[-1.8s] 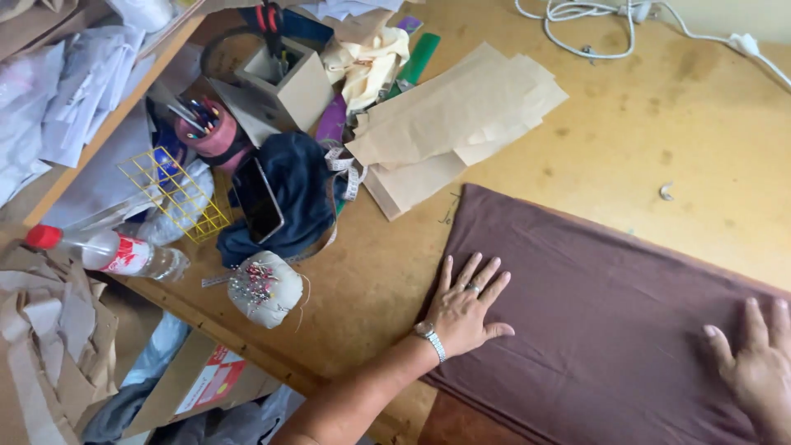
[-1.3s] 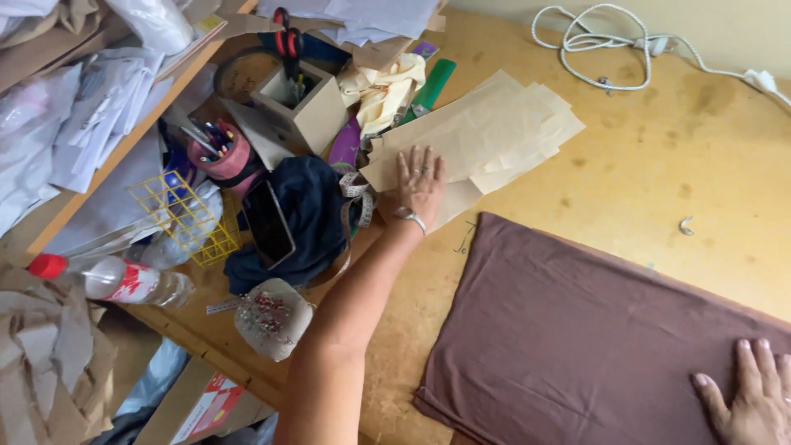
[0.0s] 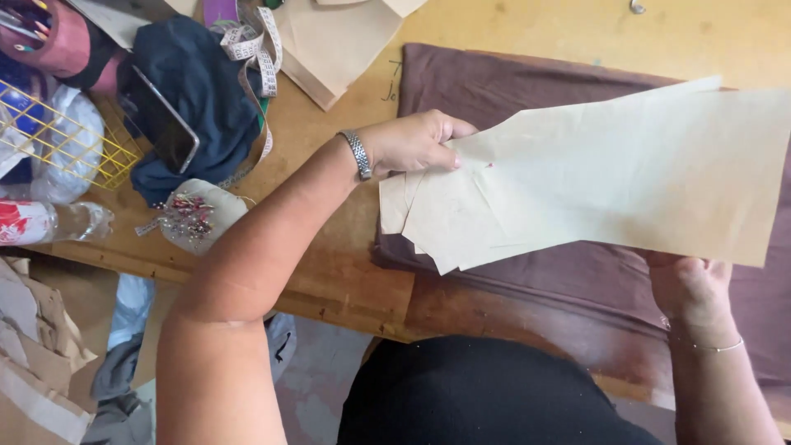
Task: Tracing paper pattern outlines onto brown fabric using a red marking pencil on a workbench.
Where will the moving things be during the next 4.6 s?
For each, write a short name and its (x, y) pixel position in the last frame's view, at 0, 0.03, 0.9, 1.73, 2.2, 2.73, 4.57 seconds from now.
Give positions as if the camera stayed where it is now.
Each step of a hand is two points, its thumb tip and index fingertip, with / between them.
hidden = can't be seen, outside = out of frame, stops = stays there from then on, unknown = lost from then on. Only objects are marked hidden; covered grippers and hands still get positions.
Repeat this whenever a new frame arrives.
pinned stack of wide paper patterns: (593, 179) (589, 183) (601, 164) outside outside stops
creased cream paper pattern piece: (340, 43) (340, 43) (340, 43) outside outside (511, 37) hidden
left hand: (458, 167)/(485, 168) (459, 168)/(489, 168) (459, 140)/(476, 121) (414, 0)/outside outside (541, 53)/(514, 41) (204, 210)/(197, 218)
right hand: (696, 218)/(687, 177) (684, 229)/(700, 184) (698, 196)/(700, 203) outside (575, 34)/(559, 24) (580, 48)/(569, 46) unknown

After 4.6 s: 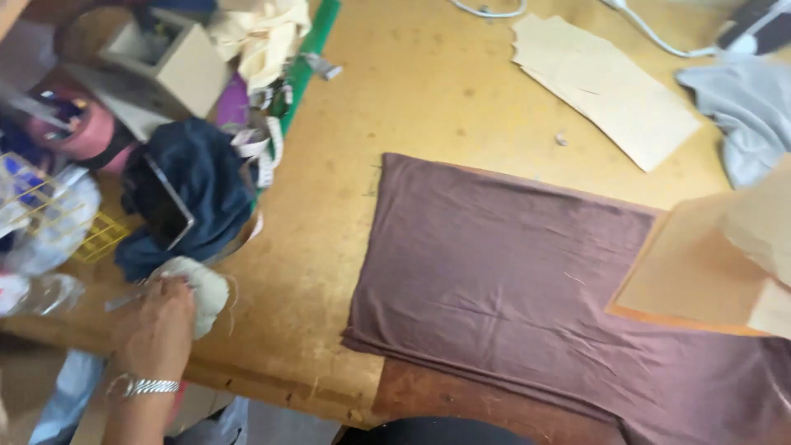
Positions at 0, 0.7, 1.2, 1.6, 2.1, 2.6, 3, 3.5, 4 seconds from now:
creased cream paper pattern piece: hidden (628, 146) (469, 106) (475, 110) (490, 111) (565, 186) (571, 282) (572, 328) (571, 333)
creased tan paper pattern piece: hidden hidden (382, 135) (350, 105) (383, 130) (344, 130) (354, 128) (370, 125) (389, 122)
left hand: (185, 289)/(176, 297) (543, 262)/(528, 176) (442, 145)/(437, 127) (375, 97)/(385, 87) (375, 103)/(389, 112) (308, 123)/(317, 135) (395, 258)/(400, 249) (447, 289)/(443, 274) (444, 304)/(443, 288)

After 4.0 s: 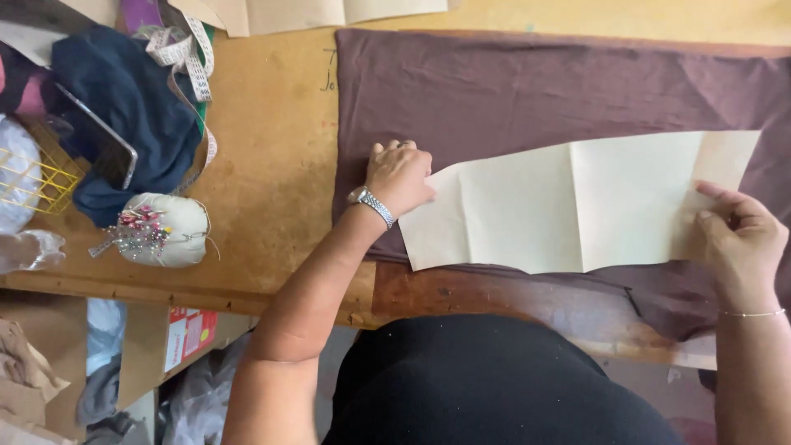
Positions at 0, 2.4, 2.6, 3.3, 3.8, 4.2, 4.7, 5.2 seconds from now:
creased cream paper pattern piece: (571, 205) (505, 176) stops
creased tan paper pattern piece: (315, 12) (315, 12) (315, 12) (315, 12) (315, 12) (315, 12) (315, 12) outside
dark blue cloth: (130, 117) (130, 117) (130, 117) (130, 117) (130, 117) (130, 117) (85, 66) (120, 126)
white measuring tape: (183, 52) (183, 52) (183, 52) (183, 52) (183, 52) (183, 52) (136, 14) (85, 43)
left hand: (430, 197)/(426, 180) (374, 258)/(360, 227) (365, 250)/(354, 222) (376, 251)/(369, 225) (385, 271)/(362, 227) (214, 259)/(206, 229) (168, 71)/(169, 61) (71, 73)/(79, 64)
right hand: (708, 217)/(704, 186) (765, 260)/outside outside outside (556, 97)/(555, 52) (202, 105)/(228, 82) (179, 120)/(168, 107) (173, 5)/outside

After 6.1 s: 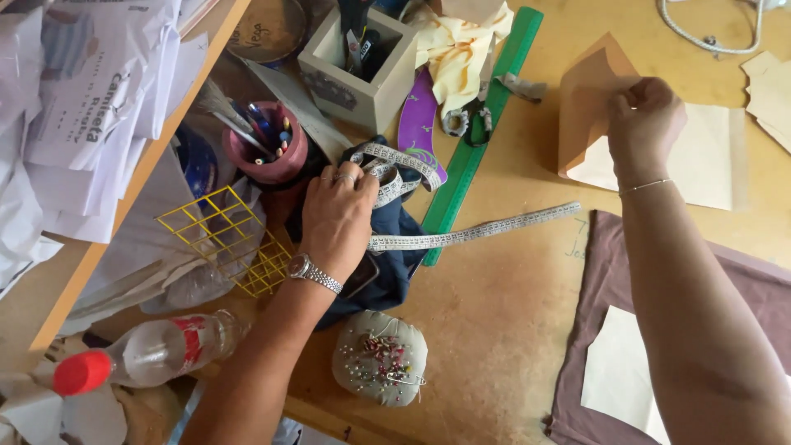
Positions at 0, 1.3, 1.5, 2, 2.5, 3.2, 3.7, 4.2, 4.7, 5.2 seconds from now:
creased cream paper pattern piece: (622, 371) (622, 371) (622, 371) (622, 371) (622, 371) (622, 371) (622, 371) (622, 371) (672, 377) (700, 408)
creased tan paper pattern piece: (649, 136) (639, 152) stops
dark blue cloth: (377, 253) (402, 208) (425, 161) (446, 168) stops
white measuring tape: (395, 176) (435, 148) (478, 73) (535, 140) stops
black smartphone: (352, 269) (317, 222) (312, 229) (265, 234) (247, 251) (253, 261) stops
red marking pencil: hidden hidden (322, 261) hidden hidden hidden (641, 257) outside outside outside
left hand: (358, 191)/(364, 193) (346, 261)/(320, 228) (301, 275)/(284, 234) (269, 332)/(270, 313) (276, 355)/(259, 334) (279, 360)/(274, 338) outside outside outside outside
right hand: (625, 109)/(625, 110) (398, 195)/(401, 178) (443, 122)/(439, 120) (275, 245)/(272, 232) (255, 258)/(256, 238) (349, 222)/(336, 210) (684, 286)/(693, 299) outside outside outside

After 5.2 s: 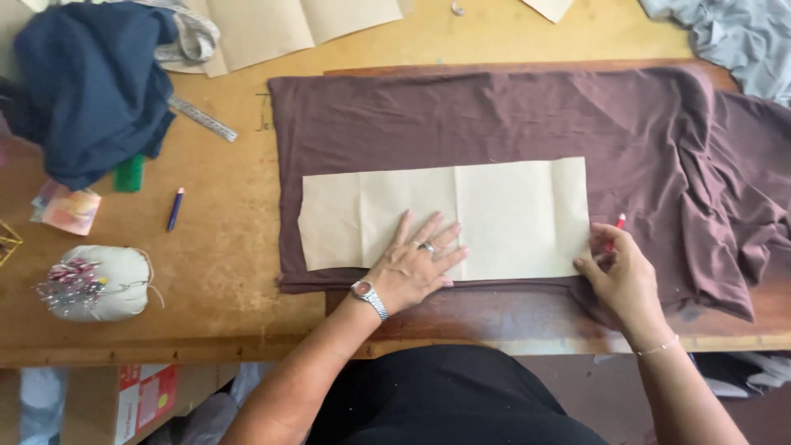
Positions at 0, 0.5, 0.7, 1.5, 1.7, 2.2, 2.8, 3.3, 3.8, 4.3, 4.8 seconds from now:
creased cream paper pattern piece: (447, 220) (440, 224) (449, 207) (438, 129) (438, 124) stops
red marking pencil: (615, 232) (595, 200) (631, 160) (607, 109) (606, 101) (479, 82) (607, 70) (691, 72) (677, 45) (653, 88) (643, 91)
brown fabric: (525, 185) (525, 185) (525, 185) (525, 185) (525, 185) (525, 185) (525, 185) (560, 213) (574, 219) stops
left hand: (448, 282)/(467, 249) (442, 286)/(454, 238) (381, 293)/(386, 212) (306, 115)/(311, 116) (307, 113)/(306, 107) (451, 129)/(440, 90) (332, 107)/(307, 64) (393, 138)/(371, 89) (586, 161)/(591, 124) (587, 160)/(596, 114) (587, 160)/(597, 115)
right hand: (579, 260)/(594, 230) (592, 203)/(578, 212) (605, 182)/(606, 180) (582, 122)/(586, 103) (574, 122)/(587, 93) (459, 116)/(459, 76) (570, 96)/(593, 52) (661, 92)/(667, 60) (664, 66)/(659, 60) (645, 109)/(648, 102) (640, 109)/(644, 99)

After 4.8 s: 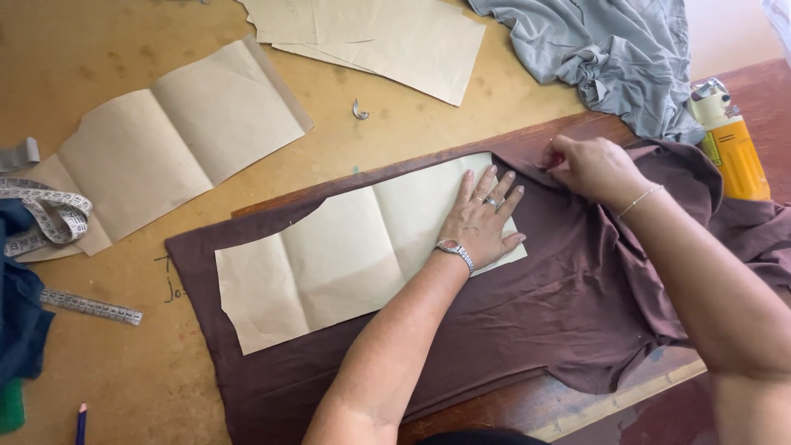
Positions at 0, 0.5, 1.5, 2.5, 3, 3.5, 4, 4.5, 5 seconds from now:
creased cream paper pattern piece: (370, 250) (370, 250) (370, 250) (377, 258) (376, 259) (391, 241) (386, 248) (396, 246) (389, 266)
red marking pencil: (552, 146) (560, 117) (566, 140) (509, 219) (508, 225) (516, 223) (524, 221) (531, 220) (524, 220)
brown fabric: (522, 278) (524, 280) (515, 275) (440, 270) stops
left hand: (525, 235)/(521, 187) (526, 233)/(522, 188) (524, 235)/(521, 187) (321, 326)/(316, 288) (269, 339)/(258, 339) (268, 312)/(222, 284) (245, 318)/(220, 294) (254, 312)/(217, 289) (250, 311)/(221, 305)
right hand: (556, 169)/(556, 158) (555, 146)/(560, 137) (540, 169)/(544, 142) (479, 252)/(494, 219) (488, 241)/(500, 210) (500, 227)/(518, 190) (511, 240)/(518, 204) (512, 237)/(520, 222) (507, 247)/(519, 240)

